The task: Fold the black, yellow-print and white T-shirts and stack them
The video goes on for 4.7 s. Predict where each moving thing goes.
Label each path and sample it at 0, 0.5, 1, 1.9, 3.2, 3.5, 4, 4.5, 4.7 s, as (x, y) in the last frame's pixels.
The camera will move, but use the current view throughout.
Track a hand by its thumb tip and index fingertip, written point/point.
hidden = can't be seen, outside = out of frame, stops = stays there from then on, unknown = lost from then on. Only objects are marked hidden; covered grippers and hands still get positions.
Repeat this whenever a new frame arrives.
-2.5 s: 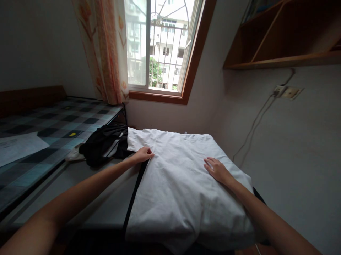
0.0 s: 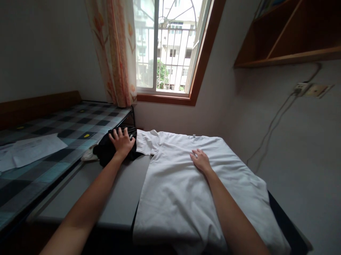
black Nike T-shirt: (115, 145) (121, 139) (137, 144) (173, 155) (179, 158) (182, 158) (183, 160) (182, 165) (181, 164)
left hand: (133, 138)/(127, 129) (116, 121)/(111, 120) unknown
right hand: (191, 154)/(192, 151) (191, 155)/(192, 151) (199, 144)/(195, 143) (211, 147)/(214, 141) (184, 150)/(181, 151) (214, 144)/(211, 145) (206, 147)/(204, 147) (232, 154)/(238, 149) (211, 147)/(207, 142)

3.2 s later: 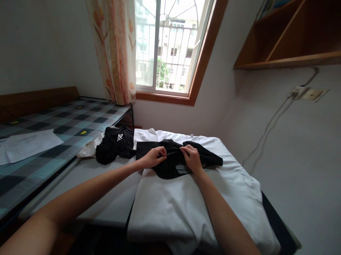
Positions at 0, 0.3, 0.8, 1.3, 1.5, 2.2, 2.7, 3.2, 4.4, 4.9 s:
black Nike T-shirt: (176, 157) (179, 157) (180, 159) (179, 164) (178, 163) (179, 161) (181, 174) (186, 158) (197, 118) (219, 176)
left hand: (166, 158)/(166, 156) (169, 160)/(168, 158) (165, 163)/(168, 158) (153, 168)/(158, 167) (153, 153)/(157, 147) (157, 154)/(157, 154) (155, 170)/(159, 155) (152, 148)/(158, 142) (161, 114)/(164, 109) unknown
right hand: (182, 149)/(179, 150) (212, 143)/(208, 144) (203, 147)/(202, 147) (229, 154)/(234, 149) (209, 146)/(204, 141) (205, 141)/(204, 141) (222, 189)/(221, 183) (220, 162)/(215, 159) (228, 120)/(229, 115) (256, 129)/(244, 122)

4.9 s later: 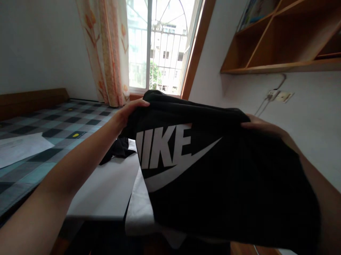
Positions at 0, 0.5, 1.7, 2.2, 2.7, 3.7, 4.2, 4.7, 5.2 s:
black Nike T-shirt: (205, 166) (187, 187) (187, 181) stops

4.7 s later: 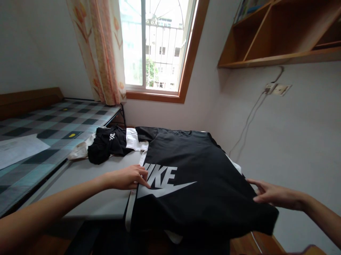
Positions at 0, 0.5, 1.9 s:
left hand: (139, 184)/(152, 190) (155, 159)/(158, 150) (106, 134)/(106, 133)
right hand: (251, 198)/(239, 184) (215, 163)/(218, 163) (180, 143)/(180, 144)

